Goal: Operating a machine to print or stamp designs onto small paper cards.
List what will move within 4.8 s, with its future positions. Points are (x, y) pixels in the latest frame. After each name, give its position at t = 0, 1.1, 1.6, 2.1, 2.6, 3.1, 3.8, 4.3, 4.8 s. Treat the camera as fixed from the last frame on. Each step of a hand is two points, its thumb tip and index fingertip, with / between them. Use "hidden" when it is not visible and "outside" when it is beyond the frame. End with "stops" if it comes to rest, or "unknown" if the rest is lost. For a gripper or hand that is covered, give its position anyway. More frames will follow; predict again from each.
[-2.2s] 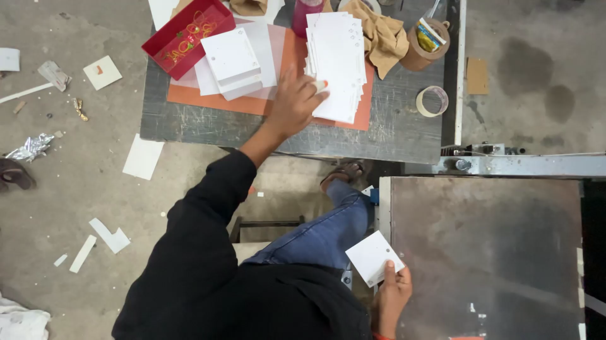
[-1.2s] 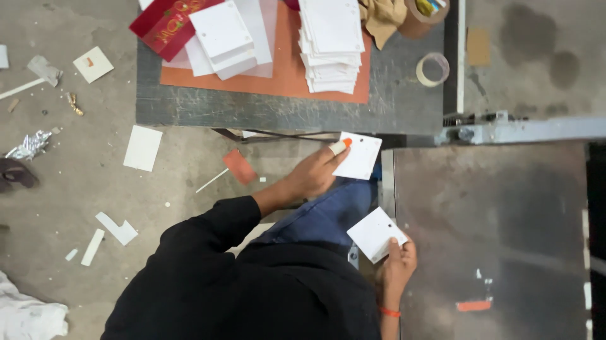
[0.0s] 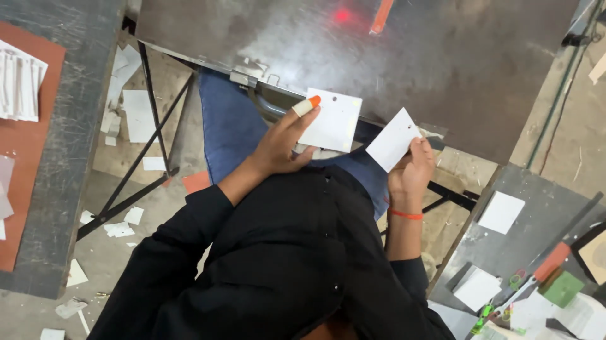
white card with punched hole: (394, 140) (397, 113) (354, 115) (350, 116) (350, 118) (357, 128) (354, 126) (348, 143) (329, 160)
white card with black dot: (330, 120) (337, 109) (335, 105) (332, 113) (329, 116) (313, 128) hidden hidden hidden
left hand: (310, 144)/(317, 105) (310, 105)/(312, 100) (308, 109)/(310, 103) (311, 114)/(317, 102) (308, 113)/(315, 101) (294, 110)/(303, 100) (345, 103)/(353, 88) (342, 129)/(352, 105) (334, 138)/(330, 136)
right hand: (416, 137)/(411, 130) (416, 129)/(412, 119) (375, 123)/(371, 120) (372, 122)/(367, 116) (373, 123)/(369, 116) (387, 122)/(384, 112) (381, 119)/(379, 111) (376, 132)/(372, 128) (347, 152)/(353, 153)

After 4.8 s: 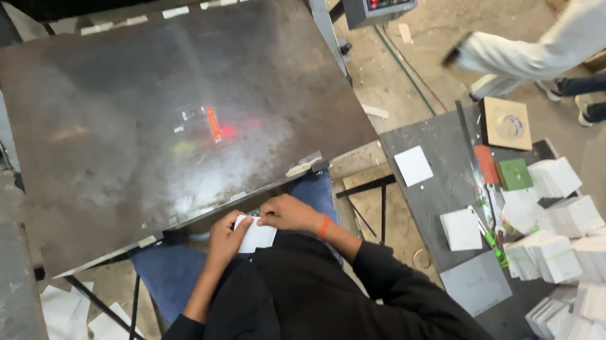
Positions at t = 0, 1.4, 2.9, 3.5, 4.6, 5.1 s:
white card with punched hole: (257, 234) (294, 202) hidden hidden hidden hidden
white card with black dot: hidden (197, 213) outside outside hidden hidden
left hand: (248, 217)/(247, 217) (174, 211)/(183, 208) outside (137, 296)/(137, 292) (247, 248)/(242, 243) (244, 244)/(236, 236)
right hand: (259, 220)/(265, 216) (299, 184)/(297, 195) (226, 246)/(220, 242) (254, 251)/(251, 246) (434, 161)/(432, 157) (395, 173)/(401, 166)

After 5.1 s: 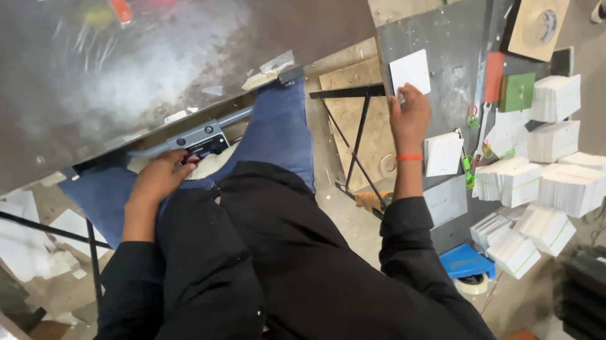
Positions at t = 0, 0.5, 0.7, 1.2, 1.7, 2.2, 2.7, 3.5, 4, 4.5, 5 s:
white patterned card with red dot: (410, 73) (451, 87) (501, 85) (427, 76) (331, 106) (229, 138) (216, 143) (234, 141) (237, 134) (217, 135) (218, 133)
thin bunch of white patterned cards: (416, 85) (416, 85) (416, 85) (416, 85) (416, 85) (416, 85) (418, 83) (416, 95) (299, 106) (243, 128) (253, 115)
left hand: (192, 164)/(184, 151) (192, 163)/(185, 148) (192, 164)/(184, 150) (192, 164)/(185, 149) (206, 157)/(204, 144) (226, 138)/(230, 129) (208, 139)/(209, 128) (228, 135)/(233, 121) (217, 119)/(238, 117) (214, 118)/(230, 110) (215, 119)/(229, 109)
right hand: (392, 98)/(401, 91) (453, 96)/(451, 98) (500, 105)/(531, 81) (399, 97)/(411, 89) (450, 106)/(452, 80) (385, 92)/(378, 83) (399, 105)/(431, 94) (426, 121)/(401, 94) (311, 147)/(281, 109) (252, 166)/(237, 113) (259, 150)/(258, 101)

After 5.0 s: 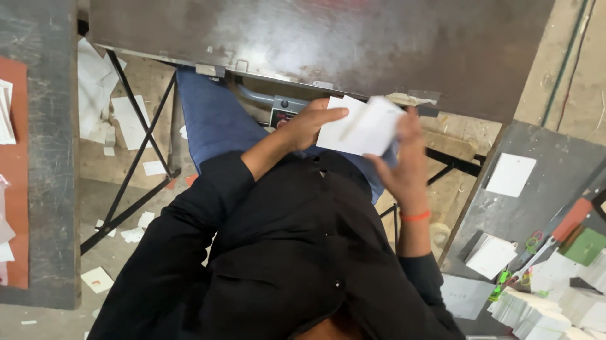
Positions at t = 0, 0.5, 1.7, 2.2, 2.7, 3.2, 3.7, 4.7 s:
white patterned card with red dot: (333, 125) hidden (338, 110) (331, 105) (343, 100) (340, 102) (332, 105) hidden
thin bunch of white patterned cards: (371, 126) (396, 103) (370, 102) (409, 105) (410, 101) (395, 103) (362, 103) (351, 89)
left hand: (344, 112)/(356, 111) (323, 92)/(339, 93) (327, 103)/(336, 95) (328, 103)/(331, 99) (322, 101)/(331, 95) (321, 102)/(331, 94) (327, 104)/(335, 96) (326, 80)/(341, 77)
right hand: (366, 155)/(401, 116) (399, 121)/(393, 114) (401, 119)/(396, 116) (417, 124)/(420, 121) (423, 120)/(425, 116) (415, 119)/(415, 114) (389, 116)/(387, 108) (372, 118)/(360, 108)

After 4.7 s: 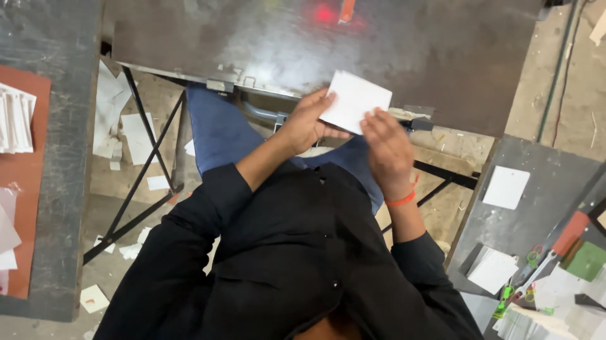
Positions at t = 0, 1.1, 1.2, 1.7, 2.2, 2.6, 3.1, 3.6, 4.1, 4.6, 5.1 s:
thin bunch of white patterned cards: (356, 102) (461, 167) (493, 195) (519, 203) (519, 203) (519, 203) (519, 203) (519, 203) (498, 197) (462, 105) (371, 87)
thick stack of white patterned cards: (492, 269) (492, 269) (492, 269) (492, 269) (486, 276) (493, 279) (476, 218) (371, 101) (360, 90) (354, 70) (347, 69)
left hand: (332, 93)/(346, 92) (396, 150)/(409, 138) (396, 164)/(406, 158) (371, 163)/(374, 162) (340, 151)/(342, 151) (342, 153)/(345, 152) (373, 153)/(378, 154) (361, 105)/(361, 91) (356, 92)/(357, 81) (344, 74)/(343, 54) (336, 64)/(338, 51)
right hand: (375, 130)/(364, 120) (449, 183)/(453, 177) (479, 207)/(486, 208) (501, 244)/(506, 247) (476, 278)/(495, 294) (482, 278)/(497, 289) (486, 234)/(493, 223) (476, 144)/(498, 137) (488, 204)/(512, 195) (475, 120)/(498, 106) (388, 90)/(391, 73)

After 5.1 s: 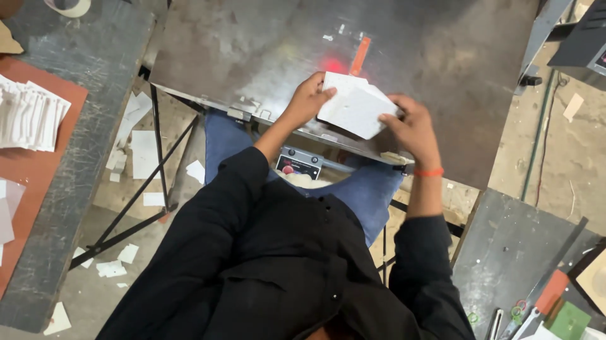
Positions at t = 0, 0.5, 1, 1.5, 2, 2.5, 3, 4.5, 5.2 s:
thick stack of white patterned cards: (345, 96) (363, 100) (368, 117) (369, 111) (374, 110) (364, 112) (378, 118) (358, 114) (372, 119)
left hand: (334, 92)/(337, 80) (347, 109)/(350, 85) (354, 126)/(356, 101) (354, 120)/(358, 93) (355, 111)/(355, 86) (344, 120)/(345, 91) (337, 112)/(336, 102) (340, 114)/(350, 94) (352, 114)/(360, 105)
right hand: (381, 117)/(384, 103) (371, 115)/(384, 94) (371, 129)/(392, 109) (373, 123)/(381, 107) (375, 123)/(396, 104) (372, 125)/(374, 112) (383, 133)/(393, 120) (367, 125)/(375, 132) (450, 291)/(445, 292)

